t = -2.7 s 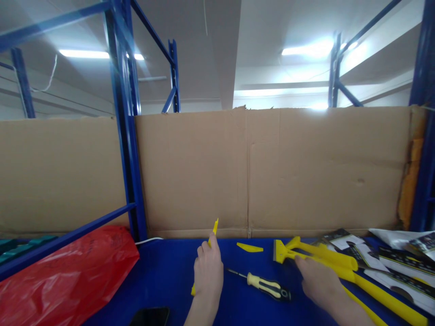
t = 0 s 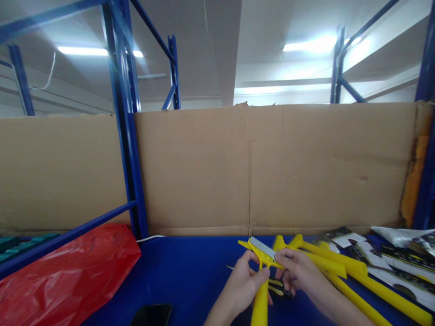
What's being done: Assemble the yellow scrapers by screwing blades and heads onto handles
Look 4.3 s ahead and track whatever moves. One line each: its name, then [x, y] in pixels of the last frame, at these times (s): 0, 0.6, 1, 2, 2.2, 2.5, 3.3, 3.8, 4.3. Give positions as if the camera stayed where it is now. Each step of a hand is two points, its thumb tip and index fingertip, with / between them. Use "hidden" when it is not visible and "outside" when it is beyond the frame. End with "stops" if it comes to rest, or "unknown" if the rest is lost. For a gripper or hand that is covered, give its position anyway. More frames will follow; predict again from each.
yellow scraper handle: [262, 284] [264, 290] [268, 291] [269, 291] [270, 291] [271, 291] [276, 281] [280, 279] [280, 277]
metal scraper blade: [264, 248] [262, 257] [260, 258] [260, 256] [259, 256] [259, 256] [256, 240] [261, 237] [261, 235]
left hand: [274, 264]/[261, 262] [257, 246]/[258, 259] [257, 254]/[256, 256] [254, 254]/[255, 256] [252, 253]/[253, 254] [254, 253]/[255, 253] [240, 237]/[242, 249] [246, 259]/[252, 259] [247, 268]/[252, 246]
right hand: [270, 252]/[273, 262] [267, 259]/[273, 273] [268, 255]/[272, 267] [271, 253]/[273, 263] [272, 255]/[273, 263] [270, 254]/[272, 264] [263, 264]/[266, 269] [268, 259]/[271, 265] [270, 260]/[273, 266]

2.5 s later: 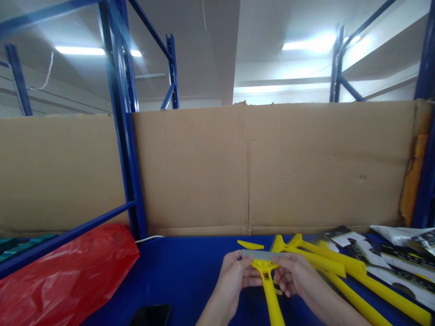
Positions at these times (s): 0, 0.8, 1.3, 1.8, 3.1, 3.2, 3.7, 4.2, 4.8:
yellow scraper handle: [270, 291] [275, 281] [279, 278] [279, 277] [278, 277] [278, 278] [276, 279] [274, 279] [272, 283]
metal scraper blade: [258, 255] [255, 240] [260, 237] [260, 235] [259, 236] [259, 237] [258, 238] [257, 238] hidden
yellow scraper head plate: [251, 245] [251, 245] [251, 245] hidden [237, 249] [235, 244] [232, 239] [229, 233] [261, 243]
left hand: [253, 253]/[254, 253] [240, 237]/[241, 249] [245, 259]/[251, 259] [246, 267]/[252, 245] [226, 261]/[233, 257] [224, 258]/[231, 251] [218, 249]/[225, 236] [221, 234]/[222, 236] [246, 238]/[247, 242]
right hand: [269, 254]/[272, 263] [263, 264]/[265, 269] [267, 259]/[271, 265] [269, 260]/[272, 266] [268, 259]/[270, 266] [268, 260]/[270, 268] [268, 261]/[269, 270] [264, 263]/[267, 271] [264, 268]/[265, 272]

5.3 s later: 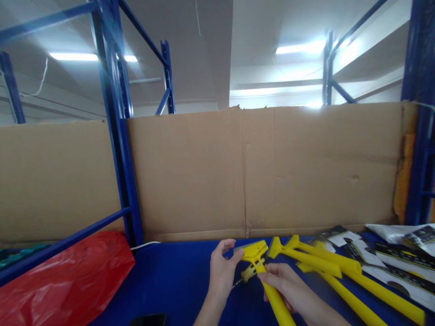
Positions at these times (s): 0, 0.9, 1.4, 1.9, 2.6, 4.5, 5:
yellow scraper handle: [269, 287] [269, 285] [273, 283] [273, 283] [267, 286] [278, 279] [251, 231]
yellow scraper head plate: [253, 249] [254, 247] [256, 245] [257, 246] [252, 250] [256, 246] [244, 246]
left hand: [242, 248]/[237, 243] [238, 245]/[236, 239] [260, 290]/[262, 299] outside [239, 249]/[241, 253] [241, 257]/[248, 253] [235, 255]/[242, 253]
right hand: [260, 272]/[260, 278] [259, 269]/[261, 277] [260, 264]/[264, 274] [265, 264]/[264, 273] [258, 272]/[258, 280] unknown

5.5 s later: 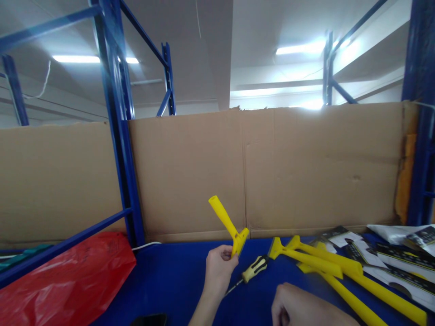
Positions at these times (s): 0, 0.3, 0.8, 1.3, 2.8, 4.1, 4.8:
yellow scraper handle: [227, 223] [232, 223] [248, 229] [250, 232] [228, 226] [213, 229] [217, 228]
metal scraper blade: hidden hidden hidden hidden [254, 251] [236, 247] [239, 252]
yellow scraper head plate: [241, 242] [247, 243] [267, 251] [268, 253] [251, 246] [233, 243] [237, 245]
yellow and black screwdriver: [249, 273] [249, 273] [249, 273] [249, 273] [249, 273] [269, 251] [266, 255]
left hand: [237, 255]/[239, 253] [245, 257]/[245, 254] [265, 273]/[262, 269] [266, 276]/[263, 272] [255, 261]/[250, 258] [234, 256]/[233, 252] [238, 259]/[236, 256]
right hand: outside [263, 288]/[261, 297] [258, 265]/[262, 275] [262, 269]/[261, 278] [268, 271]/[258, 258] [278, 249]/[277, 245] [273, 256]/[271, 255]

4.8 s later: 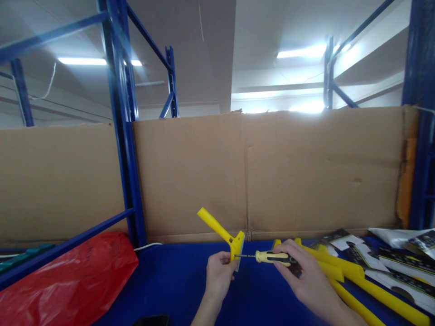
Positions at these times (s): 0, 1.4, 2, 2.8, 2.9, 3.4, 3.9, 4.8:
left hand: [239, 261]/[237, 257] [236, 264]/[235, 261] [232, 262]/[232, 259] [230, 264]/[233, 260] stops
right hand: [275, 258]/[272, 257] [277, 260]/[273, 238] [274, 258]/[270, 242] [274, 256]/[277, 237] [275, 256]/[277, 237] [275, 255]/[276, 236] [275, 257]/[274, 238] [275, 258]/[274, 240]

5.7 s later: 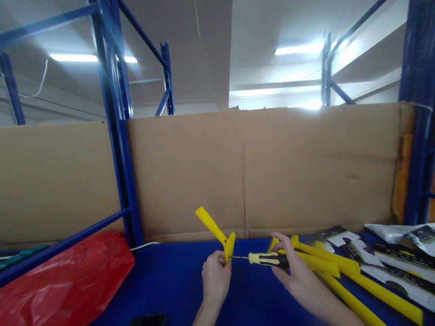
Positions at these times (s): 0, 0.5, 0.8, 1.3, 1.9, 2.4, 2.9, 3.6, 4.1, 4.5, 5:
yellow scraper handle: [215, 228] [217, 227] [219, 227] [218, 227] [216, 226] [225, 227] [221, 227] [210, 233] [219, 227] [224, 224] [205, 228]
yellow scraper head plate: [230, 245] [232, 247] [232, 247] [230, 246] [229, 247] [234, 250] [233, 247] [227, 242] [232, 244] [233, 243] [222, 239]
left hand: [226, 261]/[230, 260] [227, 263]/[231, 261] [226, 263]/[231, 260] [224, 262]/[229, 260] [224, 262]/[228, 262] [226, 264]/[231, 263] [226, 264]/[230, 262] [224, 257]/[226, 259] [226, 261]/[230, 260] [226, 258]/[230, 258] [219, 251]/[222, 250]
right hand: [274, 261]/[270, 236] [275, 257]/[272, 234] [274, 250]/[273, 236] [272, 256]/[268, 240] [271, 259]/[268, 238] [273, 252]/[268, 252] [272, 261]/[269, 259] [268, 257]/[268, 253] [269, 261]/[272, 268] [271, 256]/[274, 264] [269, 257]/[268, 256]

